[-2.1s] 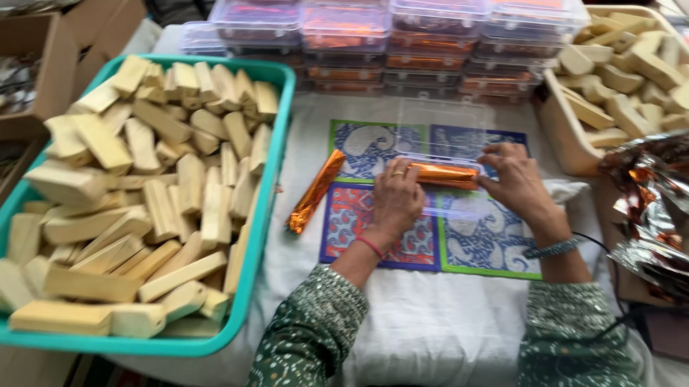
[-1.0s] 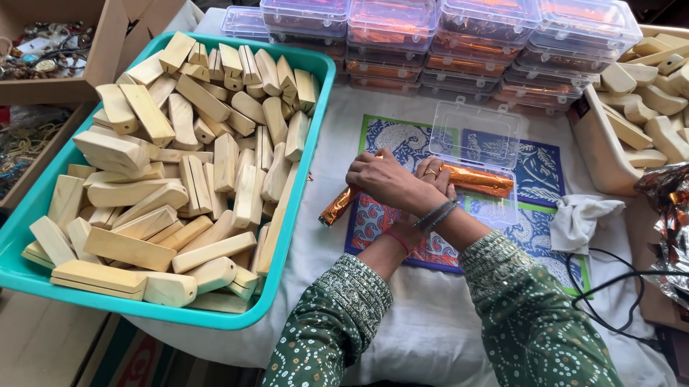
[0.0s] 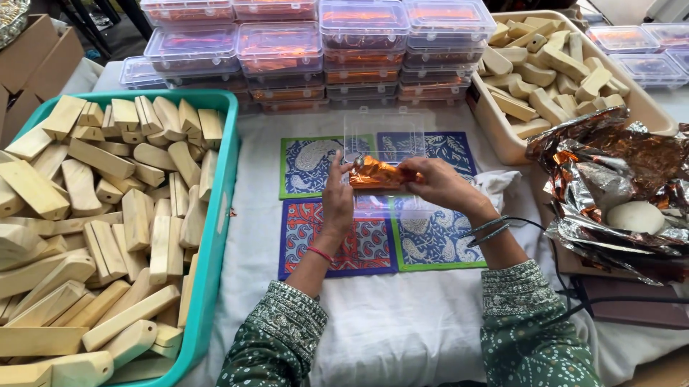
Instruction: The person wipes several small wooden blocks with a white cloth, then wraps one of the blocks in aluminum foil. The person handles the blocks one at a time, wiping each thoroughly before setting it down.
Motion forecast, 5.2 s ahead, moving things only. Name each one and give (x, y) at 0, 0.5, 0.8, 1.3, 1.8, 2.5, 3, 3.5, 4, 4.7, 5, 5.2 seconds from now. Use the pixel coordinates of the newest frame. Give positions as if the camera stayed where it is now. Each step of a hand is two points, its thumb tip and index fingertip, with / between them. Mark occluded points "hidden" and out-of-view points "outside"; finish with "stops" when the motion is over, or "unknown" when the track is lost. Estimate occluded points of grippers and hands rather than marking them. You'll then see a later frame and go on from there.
orange foil-wrapped block: (379, 173) (380, 194) (383, 191) (389, 197) stops
left hand: (346, 188)/(339, 151) (339, 168)/(339, 151) (359, 188)/(361, 189) (368, 201)/(362, 195) (364, 190)/(358, 179) (348, 196)/(352, 187) (356, 192)/(357, 167) (358, 193)/(353, 179) (365, 190)/(357, 178) (366, 187)/(360, 172) (365, 188)/(359, 177) (361, 187)/(354, 169)
right hand: (402, 185)/(398, 171) (396, 203)/(393, 191) (394, 204)/(390, 190) (418, 202)/(411, 185) (414, 194)/(414, 185) (422, 199)/(420, 198) (423, 188)/(421, 169) (419, 188)/(424, 178) (418, 182)/(419, 179) (421, 176)/(422, 173) (420, 176)/(419, 173) (420, 165)/(422, 161)

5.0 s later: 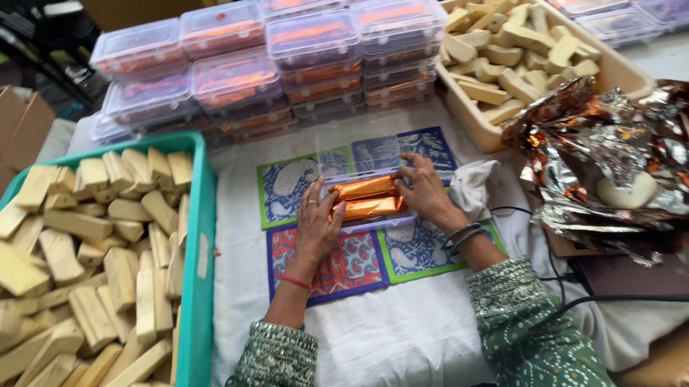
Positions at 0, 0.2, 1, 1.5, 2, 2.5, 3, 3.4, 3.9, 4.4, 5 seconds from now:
clear plastic hinged box: (364, 200) (364, 200) (366, 200) (374, 197) (377, 209) (374, 202) (376, 203) (371, 204) stops
orange foil-wrapped block: (363, 188) (363, 188) (365, 188) (372, 187) (376, 197) (372, 193) (375, 193) (369, 195) stops
left hand: (343, 205)/(337, 194) (339, 205)/(330, 187) (338, 204)/(320, 179) (359, 241)/(326, 175) (361, 250)/(320, 180) (362, 247)/(318, 182) (360, 250)/(317, 183) (354, 240)/(304, 183) (353, 254)/(334, 201) (359, 246)/(336, 204) (360, 247)/(351, 208)
right hand: (397, 182)/(397, 179) (395, 172)/(398, 167) (398, 169)/(404, 155) (407, 161)/(407, 149) (422, 157)/(407, 152) (416, 151)/(408, 163) (427, 150)/(403, 165) (395, 171)/(397, 171) (391, 177)/(394, 175) stops

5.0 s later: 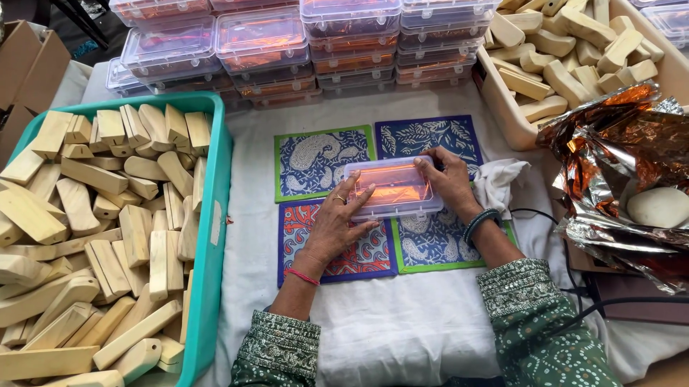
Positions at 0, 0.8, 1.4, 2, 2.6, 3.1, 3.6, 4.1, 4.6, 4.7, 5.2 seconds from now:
clear plastic hinged box: (392, 188) (391, 187) (390, 189) (390, 187) (368, 174) (366, 173) (365, 165) (363, 164) (361, 165) (361, 162) (301, 123)
orange foil-wrapped block: (391, 177) (390, 176) (390, 178) (389, 177) (368, 165) (365, 164) (363, 154) (362, 153) (360, 154) (360, 151) (296, 111)
orange foil-wrapped block: (392, 195) (393, 194) (392, 196) (390, 194) (369, 180) (366, 179) (364, 172) (364, 171) (361, 172) (361, 169) (303, 129)
left hand: (380, 229)/(375, 188) (377, 227)/(375, 187) (377, 225)/(373, 191) (378, 223)/(374, 187) (355, 206)/(345, 171) (338, 191)/(320, 164) (334, 187)/(324, 169) (327, 185)/(320, 165) (330, 185)/(317, 169) (324, 184)/(315, 169) (263, 155)/(271, 155)
right hand: (417, 160)/(422, 161) (419, 158)/(423, 157) (417, 159)/(421, 156) (420, 157)/(422, 155) (398, 171)/(413, 150) (404, 167)/(413, 146) (406, 167)/(405, 156) (408, 166)/(405, 152) (403, 170)/(412, 143) stops

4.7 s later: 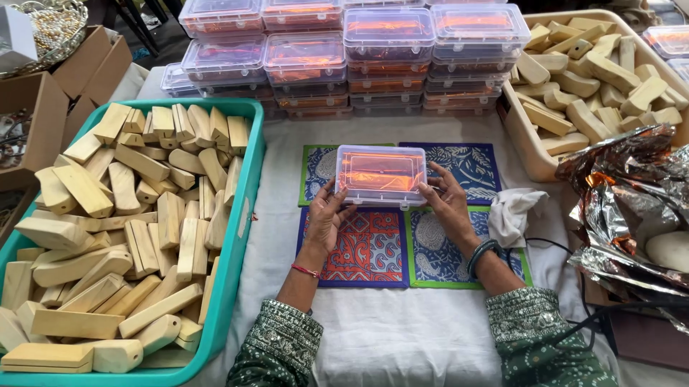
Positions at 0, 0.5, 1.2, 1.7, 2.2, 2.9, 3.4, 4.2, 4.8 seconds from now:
clear plastic hinged box: (381, 175) (330, 132) (292, 47) (293, 40) stops
orange foil-wrapped block: (381, 164) (327, 121) (290, 38) (293, 32) (291, 29) stops
orange foil-wrapped block: (380, 182) (331, 138) (292, 51) (292, 45) (289, 42) stops
small white cloth: (512, 215) (512, 215) (512, 215) (512, 215) (512, 215) (512, 215) (512, 215) (456, 205) (417, 198)
left hand: (345, 191)/(337, 177) (292, 157)/(299, 158) (251, 49)/(249, 60) (269, 46)/(241, 41) (322, 65)/(304, 35) (433, 285)/(451, 270) outside (375, 293)/(379, 259) (197, 224)/(190, 196)
right hand: (421, 186)/(433, 162) (422, 183)/(428, 161) (411, 199)/(420, 171) (408, 201)/(411, 179) (406, 198)/(408, 180) (404, 200)/(407, 186) (403, 199)/(402, 188) (459, 206)/(470, 174) (423, 218)/(404, 204)

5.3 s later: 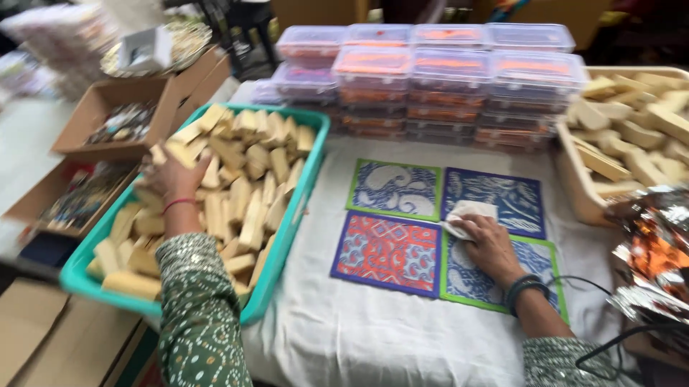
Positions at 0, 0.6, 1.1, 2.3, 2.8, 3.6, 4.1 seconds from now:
small white cloth: (469, 217) (472, 220) (502, 196) (467, 201) (478, 206) (491, 197) (502, 194)
pale wooden block: (181, 156) (252, 172) (461, 214) (445, 214) (484, 227) (464, 215) (484, 221)
left hand: (211, 159)/(157, 140) (252, 186)/(236, 177) (459, 223)/(452, 209) (434, 198)/(458, 199) (480, 230)/(484, 224) (454, 214)/(460, 211) (478, 240)/(482, 216)
right hand: (466, 240)/(452, 221) (466, 243)/(451, 226) (498, 213)/(500, 191) (462, 227)/(460, 206) (487, 209)/(484, 210) (496, 216)/(491, 194) (512, 207)/(504, 192)

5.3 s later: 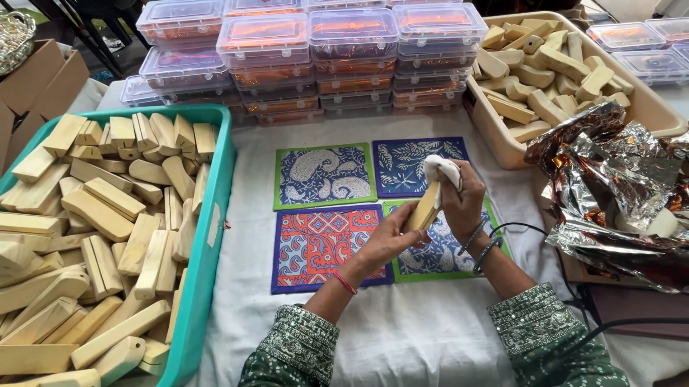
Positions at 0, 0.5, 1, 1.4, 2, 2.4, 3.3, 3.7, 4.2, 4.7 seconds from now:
small white cloth: (442, 172) (452, 169) (394, 207) (417, 184) (418, 185) (403, 189) (416, 203) (413, 206) (373, 232) (396, 202)
pale wooden block: (424, 210) (407, 198) (376, 189) (392, 199) (391, 199) (384, 192) (398, 204) (395, 231) (362, 200) (379, 219)
left hand: (424, 232)/(426, 204) (399, 198)/(410, 199) (360, 184)/(384, 184) (378, 191)/(398, 195) (372, 189)/(395, 184) (367, 187)/(385, 174) (400, 198)/(402, 212) (395, 196)/(406, 207) (342, 175)/(361, 183) (370, 184)/(391, 190)
right hand: (441, 171)/(441, 165) (438, 168)/(452, 157) (391, 215)/(387, 189) (404, 195)/(405, 173) (403, 198)/(404, 177) (395, 211)/(391, 186) (420, 185)/(407, 175) (413, 193)/(410, 188) (377, 243)/(370, 223) (396, 211)/(391, 191)

